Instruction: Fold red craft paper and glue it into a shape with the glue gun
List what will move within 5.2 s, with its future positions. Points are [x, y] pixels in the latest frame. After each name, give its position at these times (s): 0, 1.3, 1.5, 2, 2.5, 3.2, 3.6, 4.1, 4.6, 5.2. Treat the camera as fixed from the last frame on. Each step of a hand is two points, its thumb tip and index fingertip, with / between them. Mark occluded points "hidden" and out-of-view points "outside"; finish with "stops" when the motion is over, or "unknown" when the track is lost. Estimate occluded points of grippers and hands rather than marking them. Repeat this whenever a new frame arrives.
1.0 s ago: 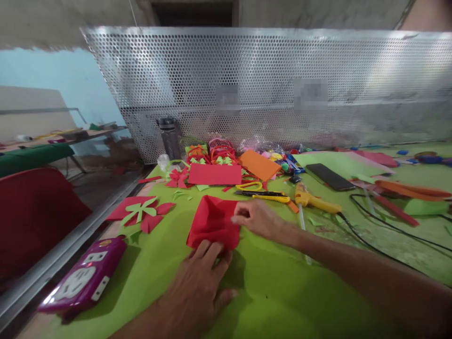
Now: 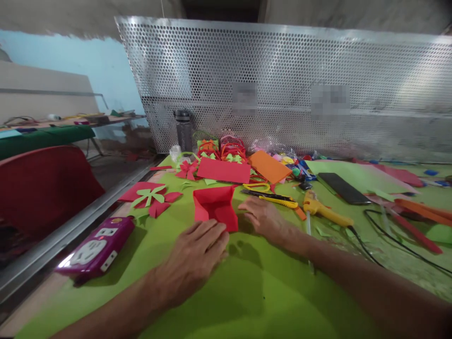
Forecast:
folded red craft paper: [216, 208] [231, 211] [231, 213] [232, 208] [232, 209] [230, 214] [231, 214] [230, 215] [227, 217] [226, 217]
left hand: [221, 249]/[228, 235] [209, 247]/[222, 242] [216, 248]/[224, 244] [229, 238]/[230, 241] [229, 238]/[230, 241] [223, 254]/[221, 254] [238, 275]/[226, 265] [236, 283]/[227, 262] [240, 290]/[229, 264] [237, 284]/[228, 261]
right hand: [246, 213]/[237, 212] [241, 239]/[239, 242] [240, 236]/[239, 241] [238, 235]/[239, 238] [237, 235]/[239, 242] [239, 237]/[244, 244] [241, 237]/[245, 244] [234, 239]/[238, 247] [234, 240]/[238, 248] [237, 238]/[241, 246]

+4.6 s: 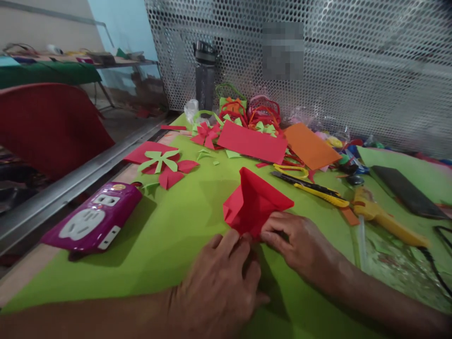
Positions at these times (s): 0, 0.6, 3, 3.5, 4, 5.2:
left hand: [268, 298]/[255, 263] [264, 290]/[254, 258] unknown
right hand: [261, 233]/[266, 245] [266, 232]/[271, 243] [269, 236]/[255, 232] [269, 235]/[260, 234] [270, 232]/[265, 235] [274, 235]/[272, 239]

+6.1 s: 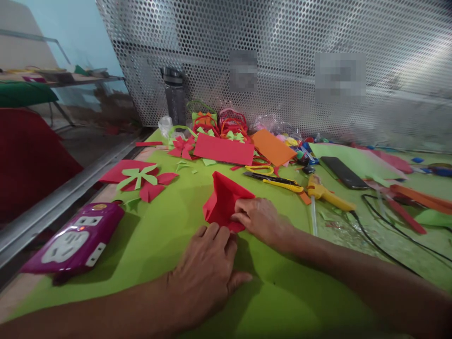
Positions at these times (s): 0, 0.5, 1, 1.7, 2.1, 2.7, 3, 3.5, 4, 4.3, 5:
folded red craft paper: [227, 202] [230, 203] [229, 202] [236, 204] [239, 205] [259, 190] [259, 188] [259, 195] [262, 205] [255, 211] [246, 210]
left hand: [250, 277]/[234, 243] [243, 269]/[229, 253] [235, 254]/[231, 242] [232, 242]/[229, 239] [233, 233]/[240, 202] [256, 205]/[255, 168] [251, 198]/[246, 207] [246, 202]/[241, 210] [242, 201]/[248, 191] [247, 218]/[271, 198] [242, 214]/[256, 196]
right hand: [234, 217]/[241, 220] [246, 225]/[244, 227] [246, 235]/[238, 233] [261, 244]/[260, 250] [251, 218]/[231, 202] [272, 188]/[261, 192] [272, 187]/[263, 190] [269, 191]/[263, 186] [266, 191]/[264, 194] [257, 192]/[254, 196] [250, 218]/[255, 213]

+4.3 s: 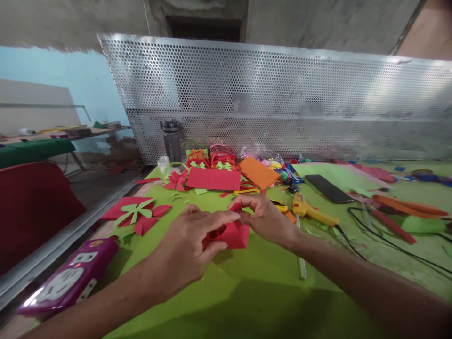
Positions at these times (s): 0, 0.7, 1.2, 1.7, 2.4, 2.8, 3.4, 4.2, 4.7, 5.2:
folded red craft paper: [231, 233] [224, 232] [222, 232] [221, 231] [223, 232] [222, 231] stops
left hand: [224, 239]/[241, 218] [221, 237]/[233, 218] [225, 242]/[235, 210] [226, 237]/[236, 223] [220, 242]/[234, 223] [225, 239]/[230, 214] [226, 241]/[224, 240] [226, 243]/[223, 251] [228, 245]/[224, 251] [227, 248]/[224, 250]
right hand: [234, 215]/[231, 219] [229, 239]/[234, 235] [228, 242]/[230, 234] [233, 236]/[232, 234] [236, 234]/[228, 232] [230, 236]/[229, 234] [234, 230]/[236, 236] [233, 231]/[235, 235] [234, 232]/[236, 236] [235, 236]/[237, 238]

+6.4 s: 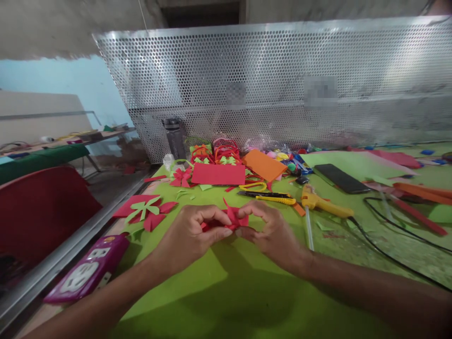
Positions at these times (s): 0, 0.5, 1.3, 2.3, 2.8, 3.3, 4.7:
right hand: [236, 227]/[238, 221] [237, 225]/[239, 229] [236, 227]/[240, 235] [235, 230]/[239, 234] [239, 227]/[243, 238] [236, 231]/[241, 236] [245, 234]/[241, 240]

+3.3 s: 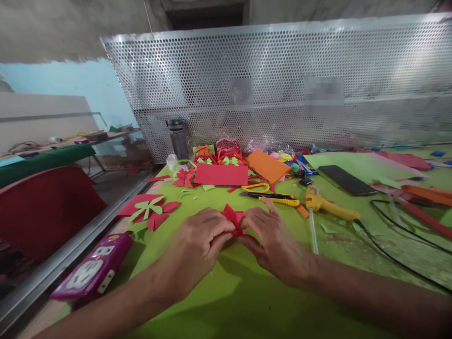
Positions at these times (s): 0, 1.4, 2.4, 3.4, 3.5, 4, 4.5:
folded red craft paper: [234, 220] [235, 225] [237, 219] [242, 214] [241, 214] [239, 212] [238, 212]
right hand: [238, 232]/[243, 237] [248, 235]/[243, 241] [240, 232]/[243, 238] [242, 226]/[244, 233] [242, 226]/[244, 233] [243, 229]/[242, 237] [253, 226]/[246, 239]

